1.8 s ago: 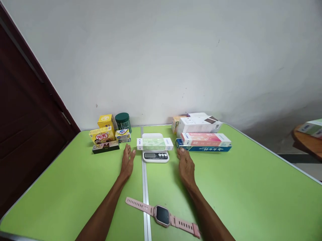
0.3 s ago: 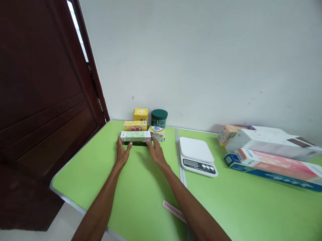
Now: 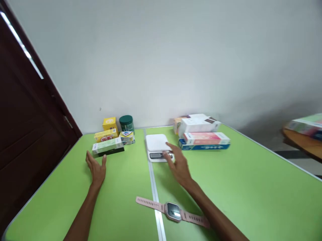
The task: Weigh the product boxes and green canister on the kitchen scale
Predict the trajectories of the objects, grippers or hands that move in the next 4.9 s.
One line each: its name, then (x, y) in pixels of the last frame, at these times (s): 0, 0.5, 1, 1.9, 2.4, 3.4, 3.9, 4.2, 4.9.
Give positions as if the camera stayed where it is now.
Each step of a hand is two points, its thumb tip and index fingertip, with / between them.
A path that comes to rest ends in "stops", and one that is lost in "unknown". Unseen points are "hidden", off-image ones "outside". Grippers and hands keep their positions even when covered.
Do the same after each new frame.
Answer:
pink and white toothpaste box: (206, 138) (206, 138) (207, 138) (158, 142) (158, 142) (107, 141) stops
left hand: (105, 155)/(88, 151) (189, 148)/(172, 135) (201, 138)/(189, 133) (144, 147)/(135, 141) (143, 150)/(136, 144) (99, 149)/(91, 145) (107, 150)/(89, 148) (142, 155)/(126, 143) (200, 148)/(180, 141)
right hand: (165, 153)/(165, 143) (236, 141)/(230, 136) (243, 139)/(228, 136) (182, 146)/(177, 144) (181, 148)/(177, 144) (119, 144)/(122, 137) (135, 154)/(136, 142) (209, 146)/(216, 138) (242, 142)/(230, 143)

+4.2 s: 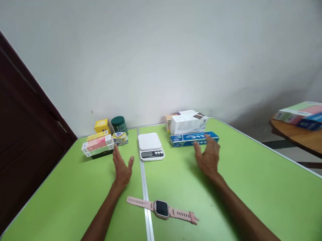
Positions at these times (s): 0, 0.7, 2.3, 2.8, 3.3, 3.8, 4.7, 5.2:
long blue toothpaste box: (194, 139) (197, 141) (150, 142) (150, 143) (102, 137) (94, 139) stops
left hand: (131, 155)/(115, 144) (187, 144)/(170, 138) (126, 150)/(120, 144) (138, 152)/(128, 144) (88, 143)/(81, 141) (84, 145)/(74, 146) (185, 128)/(171, 122) unknown
right hand: (195, 142)/(202, 133) (226, 136)/(217, 137) (179, 143)/(175, 143) (167, 145)/(168, 139) (116, 138)/(121, 129) (109, 142)/(112, 134) (207, 127)/(204, 124) (215, 135)/(205, 133)

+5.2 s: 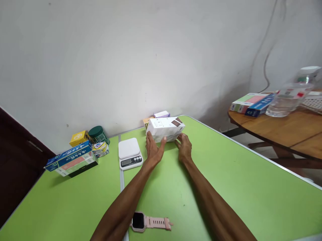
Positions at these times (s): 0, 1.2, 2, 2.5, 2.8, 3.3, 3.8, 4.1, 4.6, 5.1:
large white box with brown squares: (165, 129) (128, 140) (127, 140) (98, 154) (75, 175) (74, 173) stops
orange tissue pack: (147, 122) (147, 122) (147, 122) (147, 122) (147, 122) (147, 122) (147, 122) (151, 125) (156, 133) (140, 141)
right hand: (183, 134)/(176, 133) (150, 147)/(150, 148) (137, 139)/(138, 134) (107, 154)/(109, 145) unknown

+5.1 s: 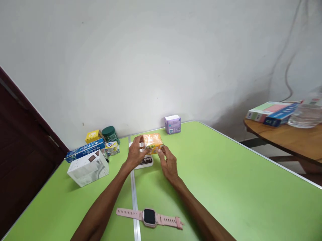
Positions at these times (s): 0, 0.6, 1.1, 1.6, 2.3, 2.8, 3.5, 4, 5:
orange tissue pack: (152, 143) (138, 146) (138, 146) (137, 144) (92, 178) (79, 184) (80, 187) stops
purple and white soft pack: (173, 125) (173, 125) (173, 125) (173, 125) (173, 125) (173, 125) (173, 125) (175, 125) (143, 140)
left hand: (151, 149)/(145, 137) (135, 152)/(127, 142) (125, 160)/(123, 157) (138, 145)/(130, 139) (86, 180)/(83, 174) (77, 184)/(63, 185) (175, 153)/(163, 146) (178, 134)/(166, 127) (146, 153)/(134, 141)
right hand: (159, 150)/(157, 147) (153, 148)/(152, 146) (161, 150)/(159, 153) (139, 144)/(140, 138) (89, 181)/(94, 164) (76, 196)/(80, 176) (180, 143)/(182, 140) (179, 132)/(182, 125) (148, 148)/(148, 140)

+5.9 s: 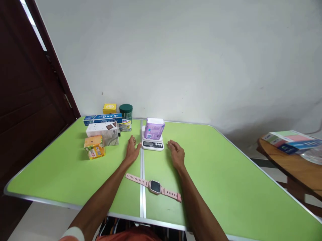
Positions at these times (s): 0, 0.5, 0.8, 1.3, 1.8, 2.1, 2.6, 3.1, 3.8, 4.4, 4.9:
orange tissue pack: (95, 147) (95, 147) (95, 147) (95, 147) (95, 147) (95, 147) (95, 146) (100, 161) (155, 125) stops
purple and white soft pack: (154, 129) (154, 129) (156, 129) (128, 136) (118, 143) stops
left hand: (141, 142)/(134, 134) (144, 146)/(135, 134) (155, 139)/(145, 126) (130, 147)/(119, 135) (120, 153)/(111, 144) (98, 159)/(92, 153) (97, 152)/(93, 144) (103, 170)/(94, 161) (156, 131)/(150, 123) (146, 132)/(138, 125) (140, 134)/(134, 128)
right hand: (169, 144)/(169, 141) (169, 139)/(169, 135) (163, 126)/(161, 123) (131, 133)/(131, 128) (124, 144)/(129, 136) (115, 166)/(114, 157) (95, 160)/(104, 147) (104, 183)/(115, 161) (159, 132)/(161, 125) (169, 134)/(170, 131) (172, 136)/(171, 134)

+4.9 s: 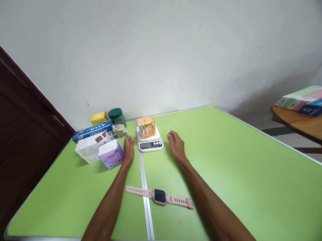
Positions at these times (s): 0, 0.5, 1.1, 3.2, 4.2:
orange tissue pack: (146, 127) (146, 127) (185, 125) (173, 112) (173, 112)
purple and white soft pack: (111, 154) (111, 154) (111, 154) (114, 153) (147, 128)
left hand: (134, 139)/(128, 133) (148, 132)/(142, 122) (183, 132)/(178, 123) (117, 161)/(109, 153) (139, 145)/(127, 135)
right hand: (167, 133)/(168, 130) (152, 131)/(153, 124) (184, 132)/(191, 122) (116, 162)/(122, 143) (167, 131)/(169, 129)

